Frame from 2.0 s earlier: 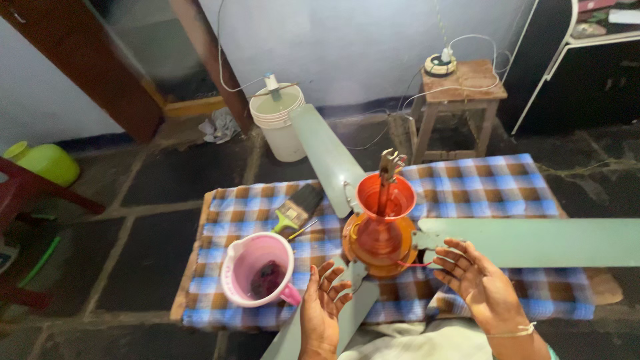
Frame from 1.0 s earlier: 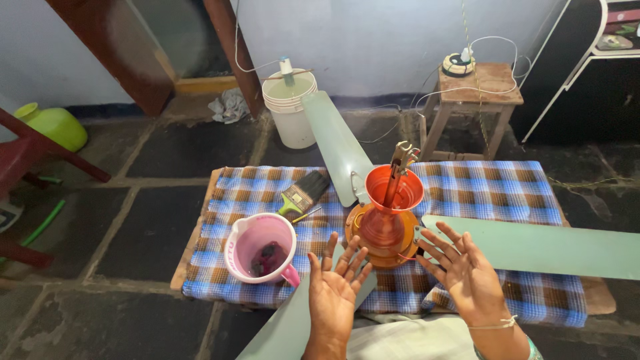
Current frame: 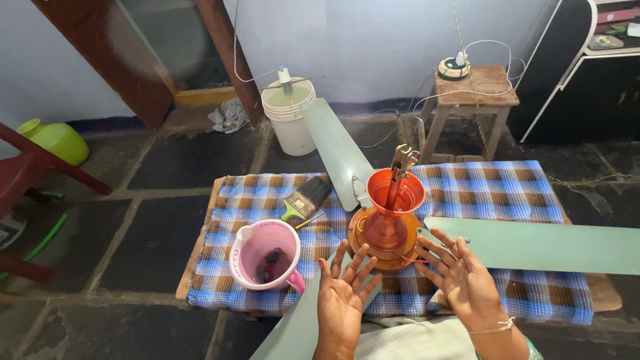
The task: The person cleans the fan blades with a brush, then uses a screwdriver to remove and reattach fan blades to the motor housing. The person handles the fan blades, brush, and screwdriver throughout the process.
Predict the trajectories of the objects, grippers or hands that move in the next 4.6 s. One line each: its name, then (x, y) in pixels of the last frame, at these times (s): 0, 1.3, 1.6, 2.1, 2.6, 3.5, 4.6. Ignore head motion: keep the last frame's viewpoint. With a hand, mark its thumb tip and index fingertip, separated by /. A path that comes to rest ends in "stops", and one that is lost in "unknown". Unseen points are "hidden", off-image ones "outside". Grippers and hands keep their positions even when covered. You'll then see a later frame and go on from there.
wide paintbrush with green handle: (301, 204) (301, 204) (302, 198) (297, 180) (370, 215) (453, 281) (359, 252)
pink plastic mug: (266, 256) (262, 255) (257, 260) (256, 269) (252, 251) stops
orange ceiling fan with pale green blades: (385, 236) (385, 236) (385, 236) (385, 236) (385, 236) (385, 236) (394, 225)
left hand: (320, 261)/(346, 243) (263, 294)/(269, 285) (257, 298)/(260, 291) (249, 310)/(253, 299) (280, 290)/(278, 265) (388, 290)/(390, 276) (305, 310)/(300, 304)
right hand: (463, 240)/(433, 234) (329, 226)/(324, 228) (301, 230)/(287, 216) (303, 194)/(293, 184) (383, 220)/(385, 203) (455, 279)/(443, 251) (359, 254)/(343, 239)

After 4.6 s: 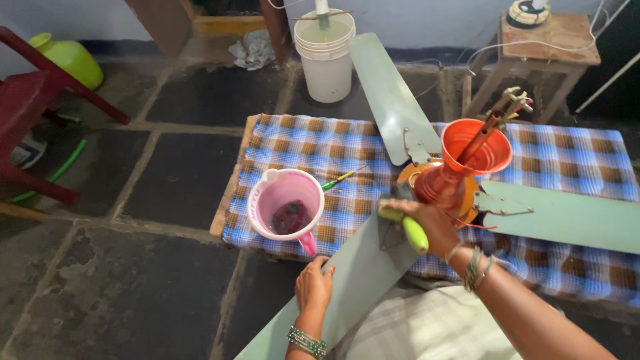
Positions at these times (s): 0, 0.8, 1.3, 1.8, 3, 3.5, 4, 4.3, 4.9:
wide paintbrush with green handle: (404, 217) (379, 248) (294, 343) (277, 348) outside (387, 254) (361, 313) (464, 222) (441, 216)
orange ceiling fan with pale green blades: (438, 191) (439, 194) (442, 201) (420, 199) (417, 233) (429, 209) (457, 197) (444, 191) (450, 190)
left hand: (332, 266)/(327, 260) (286, 307)/(284, 303) (246, 341)/(247, 337) outside/(219, 348) outside outside/(229, 356) (314, 322)/(306, 297) (346, 312)/(328, 279) (377, 299)/(366, 252)
right hand: (402, 220)/(386, 201) (374, 254)/(366, 229) (300, 338)/(285, 314) (285, 341)/(265, 316) outside (382, 252)/(375, 233) (362, 318)/(347, 292) (454, 223)/(455, 206) (430, 222)/(428, 198)

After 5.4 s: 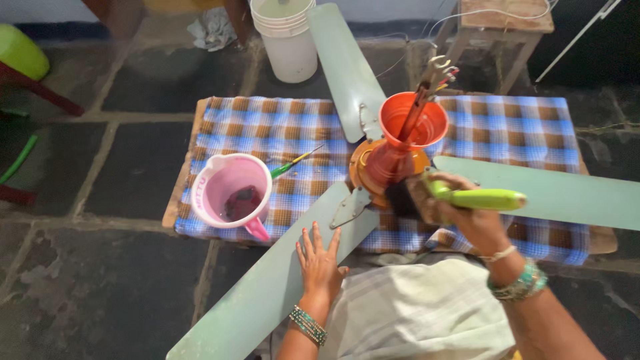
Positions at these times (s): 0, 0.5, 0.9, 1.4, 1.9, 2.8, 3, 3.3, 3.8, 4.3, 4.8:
wide paintbrush with green handle: (440, 196) (477, 183) (502, 166) (514, 149) (626, 195) outside (620, 207) (561, 187) outside outside (549, 219)
left hand: (348, 271)/(338, 227) (371, 254)/(369, 215) (382, 242)/(380, 203) (390, 238)/(396, 204) (398, 237)/(400, 207) (439, 242)/(452, 205) (442, 240)/(454, 206) (441, 242)/(447, 208) (448, 243)/(443, 207) (452, 243)/(448, 206) (426, 242)/(426, 208)
right hand: (437, 205)/(435, 180) (470, 180)/(484, 160) (494, 163)/(508, 147) (507, 143)/(523, 131) (615, 187)/outside outside (604, 208)/(623, 189) (554, 191)/(568, 175) outside outside (534, 219)/(553, 199)

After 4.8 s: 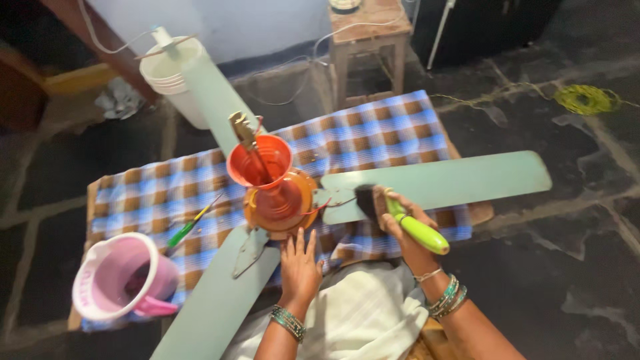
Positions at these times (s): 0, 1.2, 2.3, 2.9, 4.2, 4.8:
wide paintbrush with green handle: (396, 213) (216, 231) (326, 194) (320, 173) (277, 136) (262, 132)
orange ceiling fan with pale green blades: (281, 203) (281, 203) (281, 203) (275, 214) (283, 211) (299, 210)
left hand: (322, 261)/(312, 230) (255, 294)/(242, 263) (254, 288)/(239, 261) (245, 177)/(238, 169) (232, 231)/(235, 205) (245, 235)/(253, 208)
right hand: (385, 217)/(394, 195) (232, 226)/(212, 210) (329, 196)/(330, 173) (323, 180)/(326, 159) (281, 142)/(281, 126) (269, 132)/(268, 122)

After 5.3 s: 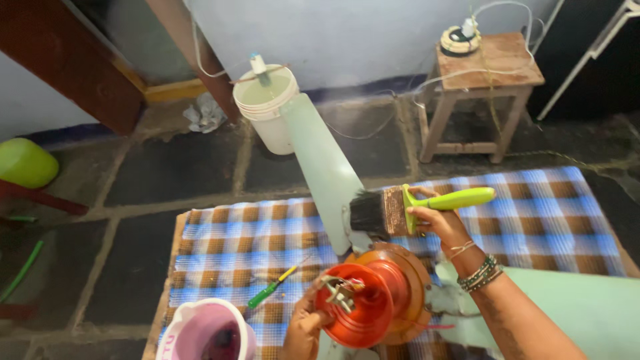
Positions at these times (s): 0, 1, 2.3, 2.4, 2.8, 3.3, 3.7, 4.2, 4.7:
wide paintbrush with green handle: (408, 209) (535, 241) (538, 229) stops
green and yellow screwdriver: (276, 284) (276, 284) (276, 284) (276, 284) (276, 284) (276, 284) (276, 284) (276, 284) (277, 297)
pink plastic mug: (207, 334) (207, 334) (207, 334) (207, 334) (207, 334) (207, 334) (207, 334) (203, 349) (214, 350)
left hand: (327, 316)/(330, 274) (330, 310)/(333, 273) outside outside outside outside outside/(314, 353) outside outside
right hand: (412, 211)/(412, 192) (568, 246)/(568, 235) outside outside outside outside (474, 353)/(460, 341) (317, 320)/(305, 307) (293, 298)/(278, 286)

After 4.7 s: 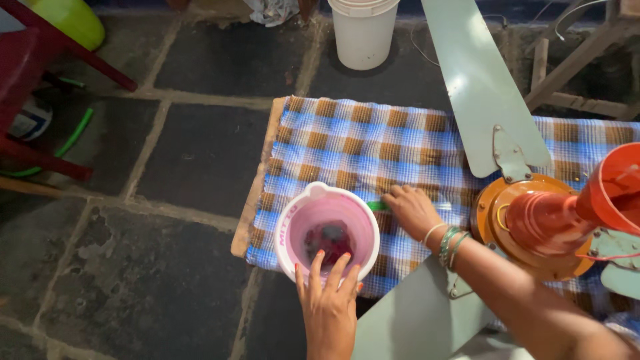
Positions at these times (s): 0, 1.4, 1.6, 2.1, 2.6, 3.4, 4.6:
green and yellow screwdriver: (383, 207) (602, 284) (557, 265) (546, 268) (535, 265) (552, 266) (538, 269)
left hand: (358, 285)/(356, 266) (450, 330)/(429, 278) (444, 332)/(421, 274) (443, 329)/(423, 272) (472, 344)/(451, 277) (552, 287)/(550, 270) (535, 271)/(535, 269)
right hand: (399, 211)/(384, 196) (588, 293)/(590, 274) (549, 276)/(553, 261) (538, 278)/(539, 261) (532, 277)/(528, 260) (536, 279)/(540, 252) (527, 279)/(522, 257)

